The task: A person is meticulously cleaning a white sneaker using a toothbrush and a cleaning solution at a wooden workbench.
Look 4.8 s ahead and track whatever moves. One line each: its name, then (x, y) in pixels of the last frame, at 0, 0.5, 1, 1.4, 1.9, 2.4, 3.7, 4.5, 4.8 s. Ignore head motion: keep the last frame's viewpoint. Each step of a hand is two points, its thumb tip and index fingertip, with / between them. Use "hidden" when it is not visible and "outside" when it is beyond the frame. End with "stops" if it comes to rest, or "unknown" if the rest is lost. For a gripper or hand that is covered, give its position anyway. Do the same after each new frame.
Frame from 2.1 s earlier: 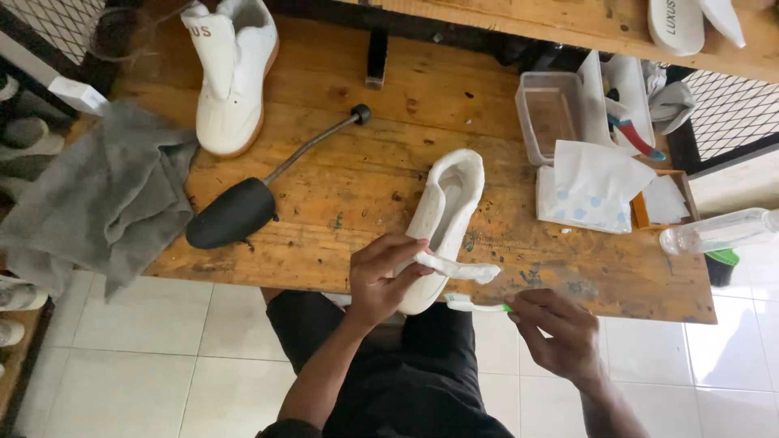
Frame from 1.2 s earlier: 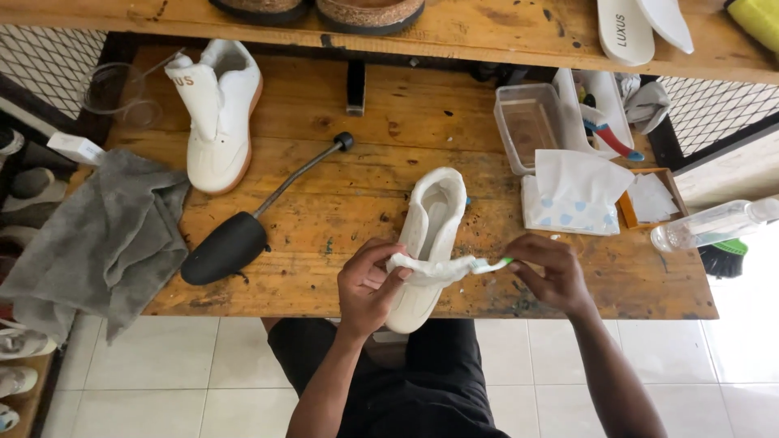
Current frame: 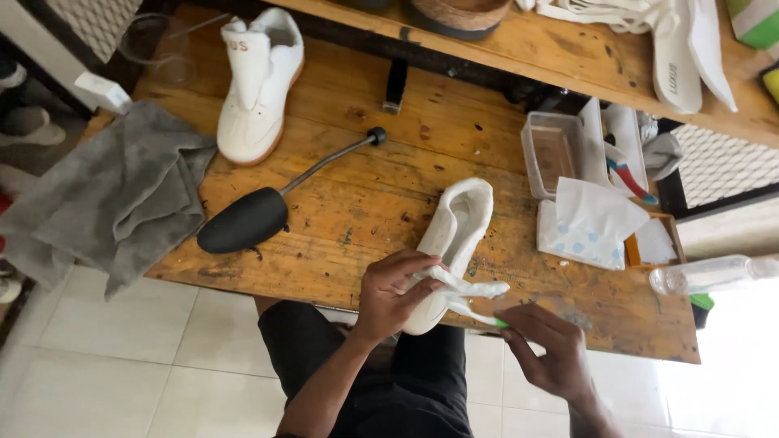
white sneaker with gum sole: (450, 253) (445, 250) (442, 263) (442, 263) (443, 264) (450, 263) (441, 266) stops
white and green toothbrush: (491, 320) (462, 326) (541, 302) (480, 303) (501, 269) (559, 222) (477, 212) stops
left hand: (442, 284)/(441, 260) (446, 285)/(440, 258) (404, 387)/(411, 351) (400, 346)/(405, 345) (410, 371)/(414, 339) (439, 240)/(430, 196) (454, 239)/(445, 182) stops
right hand: (505, 331)/(498, 318) (470, 339)/(466, 322) (545, 313)/(540, 304) (497, 313)/(487, 300) (503, 277)/(499, 264) (558, 240)/(562, 228) (510, 211)/(498, 213) (511, 221)/(500, 213) (515, 217)/(501, 215)

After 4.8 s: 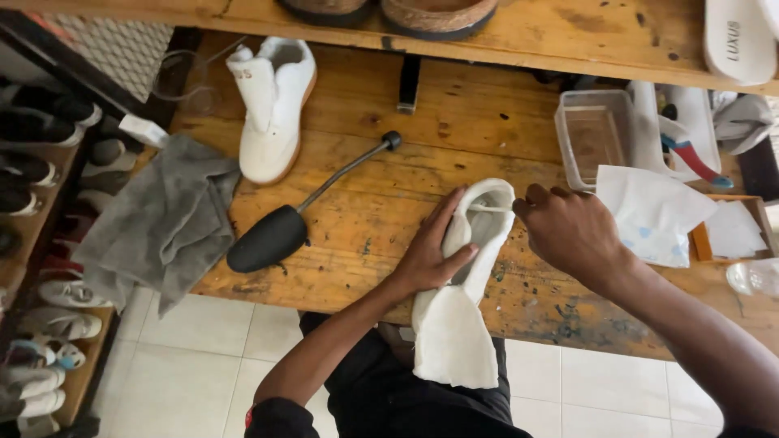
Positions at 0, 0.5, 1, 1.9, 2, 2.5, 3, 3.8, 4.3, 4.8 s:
white and green toothbrush: (502, 209) (492, 216) (503, 210) (507, 207) (509, 201) (512, 209) (503, 213) (564, 181) (562, 183) (557, 186)
left hand: (475, 249)/(463, 189) (473, 246)/(464, 189) (471, 242)/(459, 188) (470, 246)/(458, 187) (471, 245)/(458, 187) (472, 247)/(457, 186) (471, 244)/(457, 189) (474, 246)/(456, 187) (467, 234)/(457, 187) (466, 233)/(461, 190)
right hand: (546, 218)/(530, 215) (522, 215)/(517, 218) (547, 208)/(541, 215) (531, 215)/(521, 208) (532, 214)/(520, 199) (531, 216)/(520, 213) (527, 226)/(516, 215) (574, 196)/(569, 181) (575, 190)/(571, 179) (570, 194)/(566, 184)

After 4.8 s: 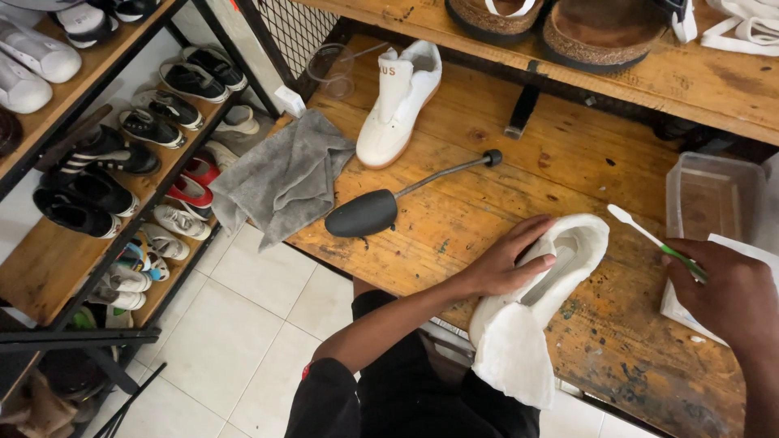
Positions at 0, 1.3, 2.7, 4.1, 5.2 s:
white sneaker with gum sole: (534, 301) (534, 300) (516, 304) (518, 295) (517, 287)
white and green toothbrush: (658, 243) (641, 251) (590, 310) (629, 301) (594, 338)
left hand: (551, 260)/(555, 219) (552, 260)/(555, 218) (495, 243)/(513, 254) (484, 276)/(507, 246) (490, 299)/(473, 242)
right hand: (671, 255)/(669, 244) (647, 278)/(642, 266) (545, 319)/(549, 269) (649, 325)/(644, 308) (621, 363)/(610, 333)

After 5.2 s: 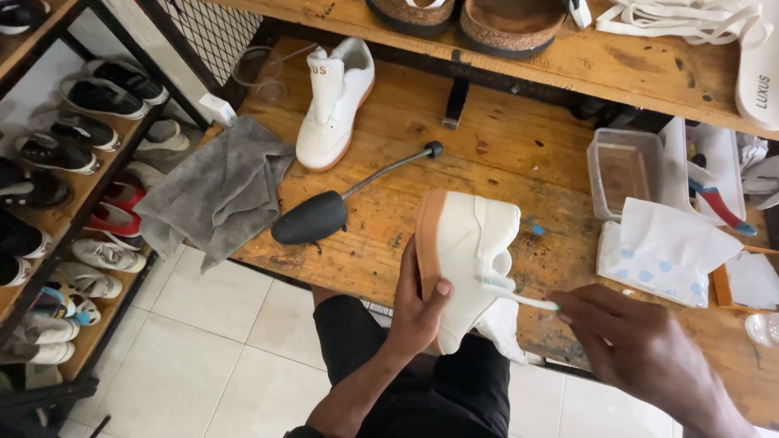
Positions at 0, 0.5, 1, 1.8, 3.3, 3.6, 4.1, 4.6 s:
white sneaker with gum sole: (469, 268) (457, 281) (446, 301) (477, 303) (473, 268) (470, 270) (470, 258) (469, 269)
white and green toothbrush: (542, 304) (576, 291) (556, 265) (519, 249) (541, 218) (540, 223) (531, 226) (533, 229)
left hand: (445, 283)/(423, 231) (415, 258)/(442, 240) (418, 260)/(461, 250) (442, 271)/(474, 271) (446, 243)/(484, 257) (445, 248)/(494, 263) (475, 237)/(514, 230) (442, 264)/(483, 257)
right hand: (567, 323)/(555, 297) (587, 307)/(580, 283) (569, 280)/(562, 261) (562, 252)/(548, 263) (549, 234)/(544, 222) (548, 238)/(545, 225) (541, 241)/(535, 227) (536, 243)/(535, 229)

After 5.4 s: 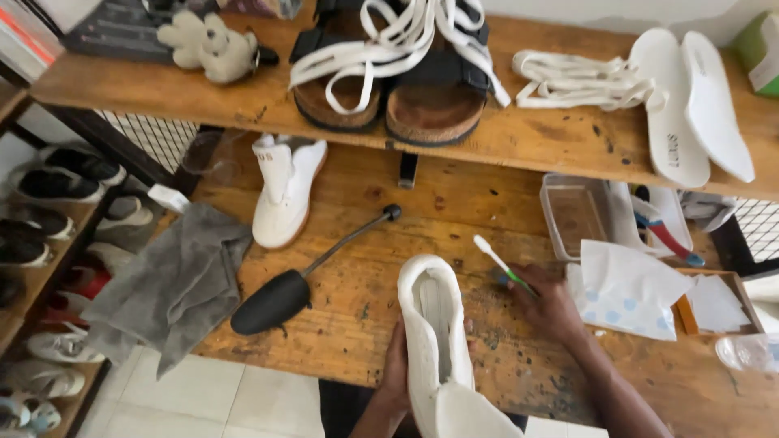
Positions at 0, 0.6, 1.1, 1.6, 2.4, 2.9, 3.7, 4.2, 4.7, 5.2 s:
white sneaker with gum sole: (437, 347) (451, 355) (447, 354) (446, 354) (447, 355) (448, 355) (447, 359) (444, 362) stops
white and green toothbrush: (506, 269) (489, 291) (500, 307) (603, 213) (599, 237) (578, 277) (476, 293) (461, 300) (449, 290) (460, 286)
left hand: (403, 315)/(464, 319) (416, 323)/(452, 322) stops
right hand: (512, 285)/(506, 271) (532, 303)/(505, 283) (541, 321)/(517, 298) (627, 228)/(623, 223) (611, 254)/(610, 254) (598, 297)/(587, 278) (514, 313)/(503, 304) (497, 314)/(485, 299) (480, 301)/(480, 305) (487, 296)/(485, 299)

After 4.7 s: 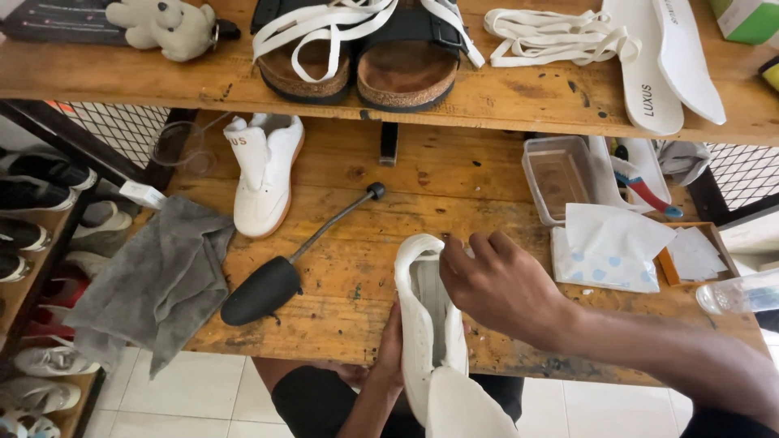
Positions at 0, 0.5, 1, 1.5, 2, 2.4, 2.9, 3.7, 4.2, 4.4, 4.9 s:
white sneaker with gum sole: (432, 335) (433, 333) (435, 333) (437, 330) (441, 328) (446, 321) (446, 322) (458, 340) (456, 344) (443, 343) (440, 340)
white and green toothbrush: (433, 257) (444, 251) (434, 278) (439, 269) (490, 257) (466, 288) (497, 268) (507, 273) (530, 249) (509, 282) (504, 300)
left hand: (402, 294)/(455, 297) (401, 292)/(458, 297) (402, 292)/(456, 298) (405, 291)/(455, 296) (404, 298)/(444, 296) (409, 300)/(438, 283) (407, 303)/(436, 282) (420, 308)/(459, 315) (419, 309)/(461, 314) (407, 309)/(471, 312) (402, 308)/(452, 306)
right hand: (465, 264)/(465, 269) (471, 258)/(469, 262) (473, 274)/(468, 272) (475, 266)/(477, 270) (515, 269)/(505, 254) (495, 301)/(485, 281) (516, 285)/(508, 272) (525, 274)/(522, 267) (539, 265)/(534, 258) (523, 286)/(513, 282) (507, 302)/(493, 300)

